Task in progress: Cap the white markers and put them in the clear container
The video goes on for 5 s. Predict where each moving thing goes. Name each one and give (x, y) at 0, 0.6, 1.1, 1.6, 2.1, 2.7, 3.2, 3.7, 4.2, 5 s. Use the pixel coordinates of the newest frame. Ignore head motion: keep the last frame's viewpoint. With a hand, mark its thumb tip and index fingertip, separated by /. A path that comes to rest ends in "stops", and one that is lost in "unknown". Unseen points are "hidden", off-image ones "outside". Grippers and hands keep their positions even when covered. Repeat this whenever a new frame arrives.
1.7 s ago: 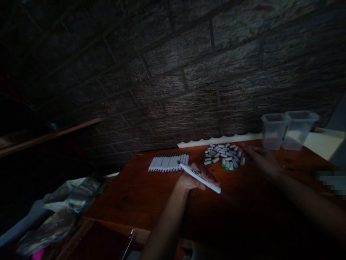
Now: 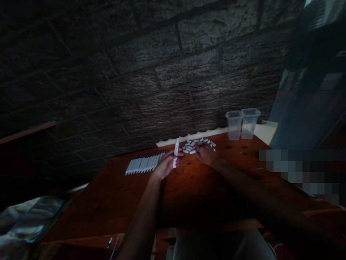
white marker with purple ends: (176, 153) (182, 154) (182, 154) (183, 152) (185, 154) (178, 154) (169, 159) (168, 159) (170, 158) (172, 156)
white cap with purple end: hidden (191, 142) (191, 140) (190, 143) (191, 149) (178, 141) (164, 152) (162, 151) (167, 145) (169, 145)
left hand: (178, 157)/(181, 150) (182, 153)/(186, 154) (183, 154)/(187, 154) (183, 154)/(187, 155) (185, 157)/(186, 153) (178, 149)/(181, 151) (158, 145)/(167, 160) (157, 145)/(168, 156) (172, 146)/(171, 147) (169, 144)/(174, 144)
right hand: (196, 153)/(193, 149) (194, 142)/(191, 139) (195, 141)/(193, 138) (194, 145)/(192, 141) (192, 148)/(191, 146) (197, 139)/(196, 143) (198, 139)/(197, 144) (191, 154)/(187, 152) (193, 152)/(191, 154) (196, 148)/(194, 150)

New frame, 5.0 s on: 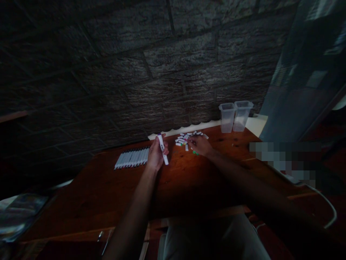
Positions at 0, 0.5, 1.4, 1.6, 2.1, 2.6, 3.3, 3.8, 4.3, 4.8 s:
white marker with purple ends: (163, 149) (162, 153) (168, 149) (178, 144) (222, 102) hidden hidden hidden hidden hidden
white cap with purple end: (160, 138) (157, 142) (166, 136) (183, 139) hidden hidden hidden hidden hidden hidden
clear container with white label: (227, 118) (227, 118) (227, 118) (227, 118) (227, 118) (227, 118) (224, 120) (215, 120) (211, 124) (212, 124)
left hand: (159, 137)/(165, 137) (150, 137)/(162, 148) (168, 141)/(171, 138) (178, 150)/(181, 145) (174, 147)/(171, 138) (175, 147)/(173, 140) stops
right hand: (188, 141)/(186, 143) (188, 141)/(186, 143) (191, 134)/(189, 135) (185, 138)/(183, 137) (231, 105)/(230, 107) (237, 102)/(237, 104) (220, 105)/(223, 105) (217, 114)/(217, 113) (219, 116)/(216, 116) (234, 111)/(235, 102)

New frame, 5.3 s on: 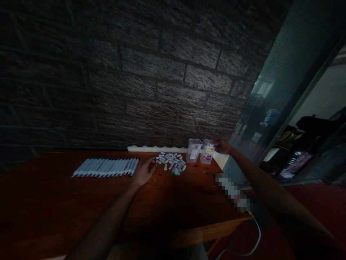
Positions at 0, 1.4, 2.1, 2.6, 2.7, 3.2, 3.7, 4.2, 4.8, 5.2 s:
white marker with grey tips: (136, 166) (136, 166) (136, 166) (142, 164) (140, 164) (153, 158) (157, 160) stops
left hand: (157, 164)/(157, 158) (157, 165)/(156, 158) (138, 164)/(136, 165) (139, 168)/(138, 169) (139, 168)/(139, 169) (152, 158)/(151, 154) (156, 161)/(157, 157) stops

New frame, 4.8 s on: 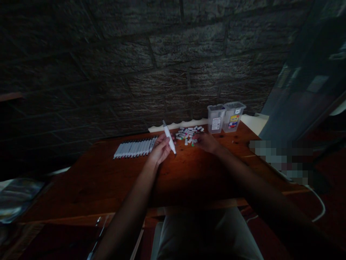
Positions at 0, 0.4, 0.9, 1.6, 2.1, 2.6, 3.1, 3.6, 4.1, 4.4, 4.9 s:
white marker with grey tips: (169, 137) (169, 137) (168, 136) (174, 146) (174, 146) (175, 147) (177, 146) (177, 147) (176, 153) (176, 145) (171, 145)
left hand: (171, 138)/(170, 135) (171, 138)/(170, 134) (170, 136)/(169, 134) (175, 150)/(175, 144) (175, 153)/(175, 147) (176, 152)/(176, 145) (177, 149)/(180, 142) (176, 149)/(178, 142) (174, 154)/(178, 148) (174, 147)/(177, 139) (173, 148)/(176, 143)
right hand: (195, 144)/(192, 141) (196, 143)/(192, 140) (196, 144)/(192, 141) (195, 144)/(192, 141) (196, 144)/(191, 141) (195, 144)/(191, 142) (195, 143)/(192, 142) (195, 142)/(192, 138) (193, 135)/(191, 128) (193, 138)/(192, 134) (193, 136)/(194, 133)

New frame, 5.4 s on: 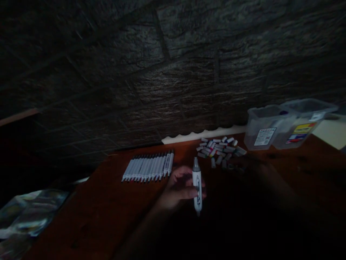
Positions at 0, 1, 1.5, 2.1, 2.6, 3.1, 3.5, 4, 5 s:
white marker with grey tips: (197, 187) (197, 190) (198, 189) (207, 181) (207, 192) (208, 194) (208, 193) (202, 187) (207, 181)
white cap with green end: hidden hidden hidden hidden (232, 167) (233, 167) (232, 169) (236, 160) (225, 181)
left hand: (193, 194)/(194, 180) (197, 201)/(195, 182) (199, 202)/(196, 183) (211, 185)/(209, 176) (214, 190)/(214, 186) (217, 187)/(216, 189) (217, 185)/(218, 188) (209, 177)/(215, 182) (212, 175)/(210, 173)
right hand: (235, 169)/(227, 165) (234, 170)/(227, 167) (234, 170)/(226, 166) (234, 170)/(229, 165) (234, 172)/(226, 167) (234, 170)/(226, 167) (234, 172)/(224, 169) (237, 166)/(230, 159) (230, 185)/(222, 168)

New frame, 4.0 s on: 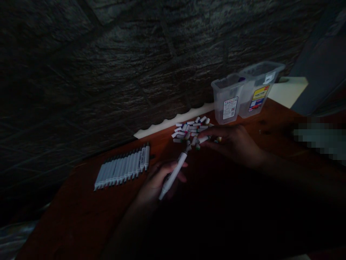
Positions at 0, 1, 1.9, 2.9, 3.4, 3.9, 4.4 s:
white marker with grey tips: (174, 175) (178, 167) (191, 174) (225, 128) (217, 145) (214, 154) (229, 131)
white cap with green end: (203, 139) (198, 162) hidden (186, 157) (187, 161) (187, 162) (184, 162)
left hand: (179, 163)/(188, 166) (181, 160)/(182, 159) (191, 167)/(193, 169) (190, 162)/(190, 156) (192, 166)/(190, 159) (191, 166)/(190, 159) (190, 166)/(186, 158)
right hand: (205, 145)/(198, 140) (202, 164)/(193, 150) (202, 160)/(192, 156) (204, 146)/(203, 142) (201, 161)/(195, 154) (200, 167)/(192, 159) (210, 140)/(205, 136)

